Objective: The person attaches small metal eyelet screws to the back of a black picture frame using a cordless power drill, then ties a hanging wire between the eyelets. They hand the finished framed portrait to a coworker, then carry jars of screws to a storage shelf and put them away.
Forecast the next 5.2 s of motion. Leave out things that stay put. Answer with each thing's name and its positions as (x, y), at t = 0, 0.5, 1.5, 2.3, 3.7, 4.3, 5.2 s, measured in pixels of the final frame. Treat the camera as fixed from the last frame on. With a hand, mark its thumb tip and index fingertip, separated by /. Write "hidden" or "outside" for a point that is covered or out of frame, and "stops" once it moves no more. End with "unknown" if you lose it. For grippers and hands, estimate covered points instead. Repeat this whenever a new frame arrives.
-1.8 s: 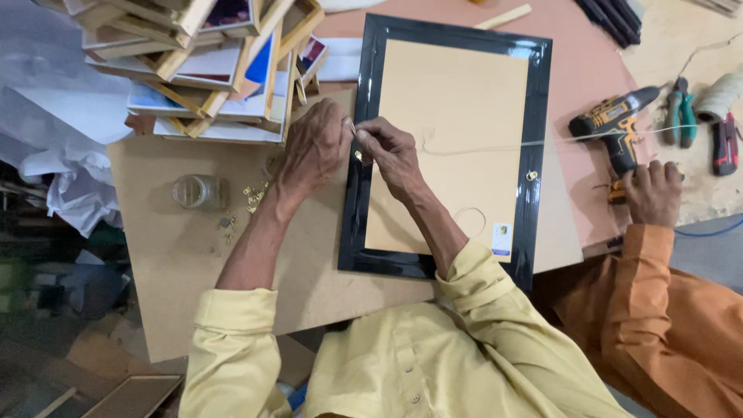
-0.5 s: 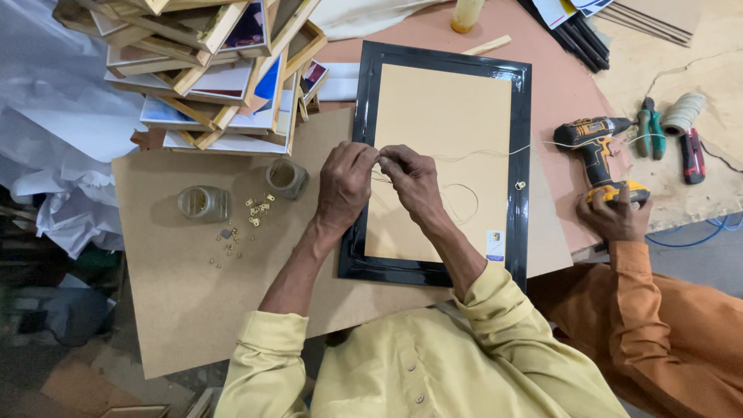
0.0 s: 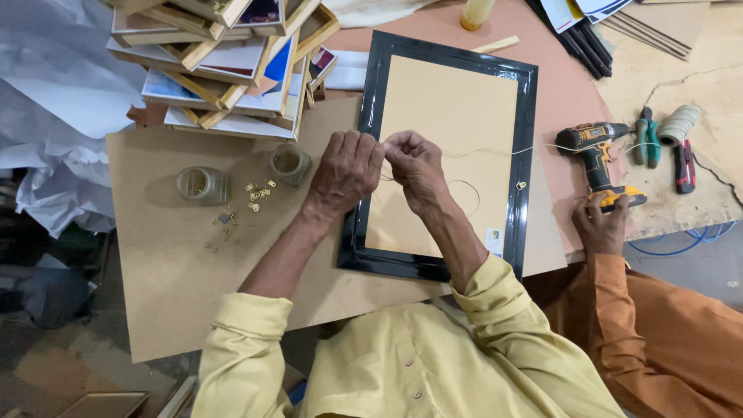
thin white hanging string: (450, 156) (434, 159) (406, 188) (416, 157) (492, 162) (481, 153) (450, 168)
red and black utility knife: (684, 166) (684, 166) (684, 166) (684, 166) (684, 166) (730, 156) (703, 215)
left hand: (375, 151)/(367, 148) (349, 119)/(342, 120) (383, 164)/(380, 156) (371, 161)/(368, 168) (631, 153)/(619, 150) (709, 123)/(691, 128) (723, 136)/(707, 143)
right hand: (383, 143)/(385, 145) (379, 160)/(382, 162) (388, 158)/(388, 168) (446, 155)/(449, 144) outside (706, 162)/(739, 159) (710, 199)/(726, 203)

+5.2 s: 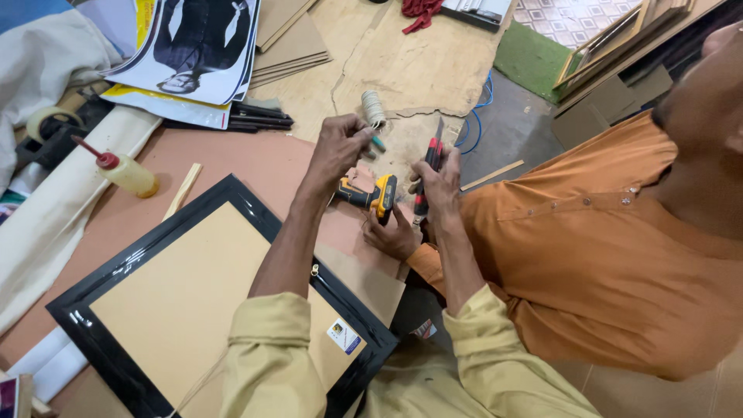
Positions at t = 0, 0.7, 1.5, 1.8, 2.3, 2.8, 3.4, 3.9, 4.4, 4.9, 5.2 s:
thin white hanging string: (215, 369) (251, 315) (260, 300) (227, 338) (243, 357) (326, 316) (264, 370) (272, 366) stops
red and black utility knife: (430, 168) (308, 281) (407, 175) (403, 149) (405, 143) stops
left hand: (369, 133)/(368, 144) (249, 261)/(257, 259) (253, 267)/(259, 263) (274, 278)/(276, 279) (274, 239)/(282, 232) (301, 284)/(328, 265) (301, 312)/(307, 298) (303, 289)/(317, 277) (305, 283)/(315, 273) (313, 291)/(300, 278) (315, 283)/(315, 283)
right hand: (416, 165)/(427, 156) (312, 301)/(314, 277) (349, 217)/(346, 211) (391, 141)/(400, 141) (284, 257)/(282, 249) (343, 304)/(339, 304) (339, 267)/(342, 270) (332, 267)/(333, 270) (333, 272)/(335, 271) (324, 273)/(331, 275) (325, 272)/(332, 273)

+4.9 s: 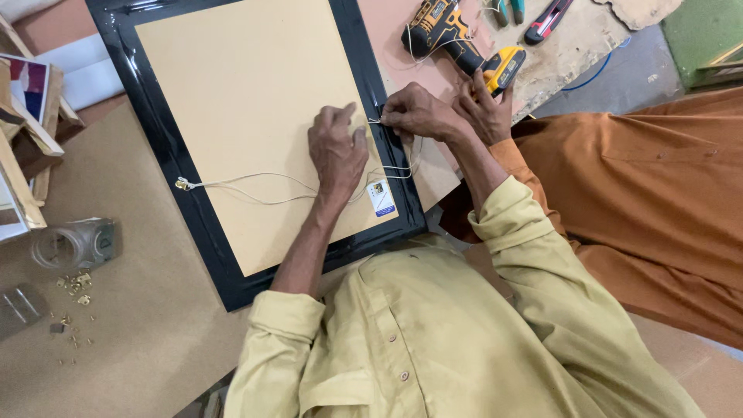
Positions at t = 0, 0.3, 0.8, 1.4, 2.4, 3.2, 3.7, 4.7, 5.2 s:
thin white hanging string: (296, 182) (297, 182) (253, 156) (271, 158) (279, 150) (298, 147) (299, 146) (281, 156) (268, 160)
left hand: (364, 133)/(357, 111) (368, 126)/(369, 125) (211, 172)/(209, 173) (258, 137)/(256, 150) (274, 132)/(269, 147) (283, 130)/(281, 131) (290, 125)/(292, 118) (274, 151)/(276, 170) (249, 188)/(229, 150)
right hand: (383, 120)/(388, 126) (385, 119)/(390, 125) (262, 173)/(232, 141) (280, 158)/(272, 152) (278, 133)/(265, 128) (295, 123)/(297, 119) (301, 117)/(300, 123) (282, 160)/(288, 160) (276, 142)/(280, 145)

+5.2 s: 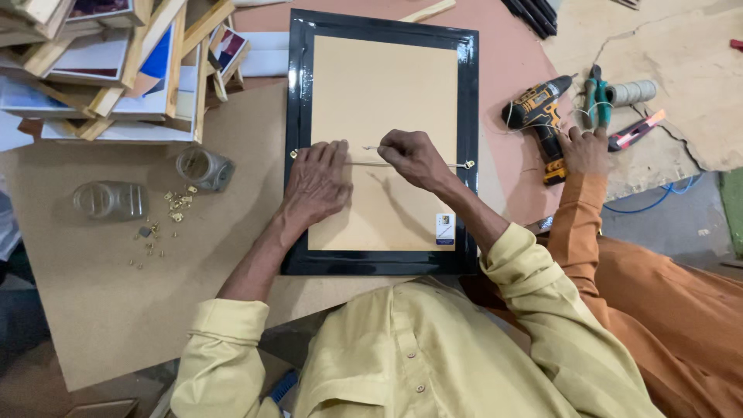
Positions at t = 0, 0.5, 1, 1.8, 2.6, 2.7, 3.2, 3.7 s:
thin white hanging string: (369, 164) (369, 177) (423, 168) (423, 165) (425, 171) (424, 170) (427, 173) (404, 168)
left hand: (346, 180)/(345, 145) (367, 180)/(356, 180) (426, 167)/(417, 173) (419, 168)/(420, 165) (409, 176)/(410, 174) (415, 177)/(414, 168) (421, 173)/(417, 176) (380, 167)/(375, 164)
right hand: (382, 153)/(381, 157) (377, 174)/(378, 180) (429, 167)/(420, 169) (428, 163)/(429, 164) (456, 160)/(464, 147) (457, 161)/(463, 150) (444, 182)/(451, 172) (441, 174)/(447, 174)

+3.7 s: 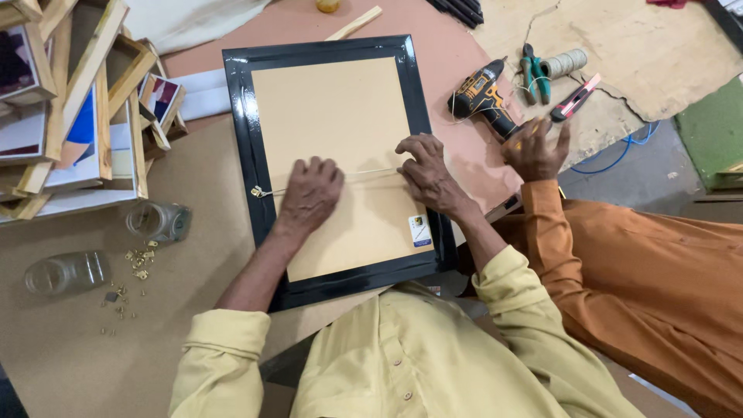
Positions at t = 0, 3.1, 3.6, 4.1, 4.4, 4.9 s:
black-backed picture frame with portrait: (341, 168) hidden hidden (385, 46) (393, 85) (301, 139)
right hand: (399, 174)/(405, 173) (578, 149)/(662, 159) (579, 272)/(627, 286) (375, 339)/(385, 333) (366, 385)/(371, 372) outside

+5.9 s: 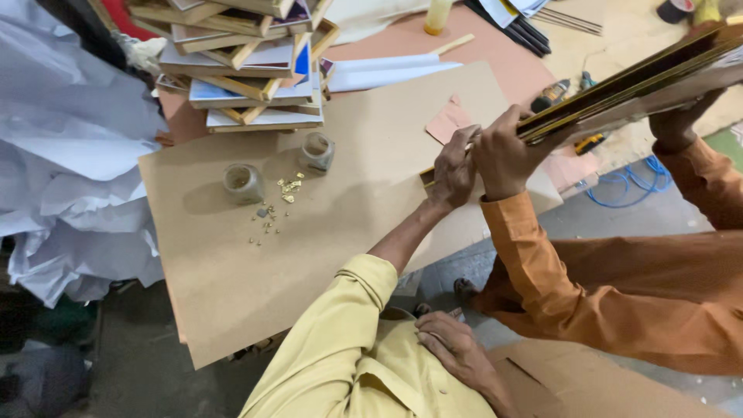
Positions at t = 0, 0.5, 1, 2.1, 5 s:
black-backed picture frame with portrait: (575, 102) (564, 173) hidden hidden hidden
left hand: (477, 148)/(480, 127) (477, 199)/(459, 166) (271, 234)/(271, 226) (288, 179)/(286, 176) (410, 134)/(412, 130)
right hand: (422, 338)/(421, 333) (417, 340)/(416, 334) (380, 270)/(374, 261) (327, 176)/(319, 172) (569, 231)/(567, 224)

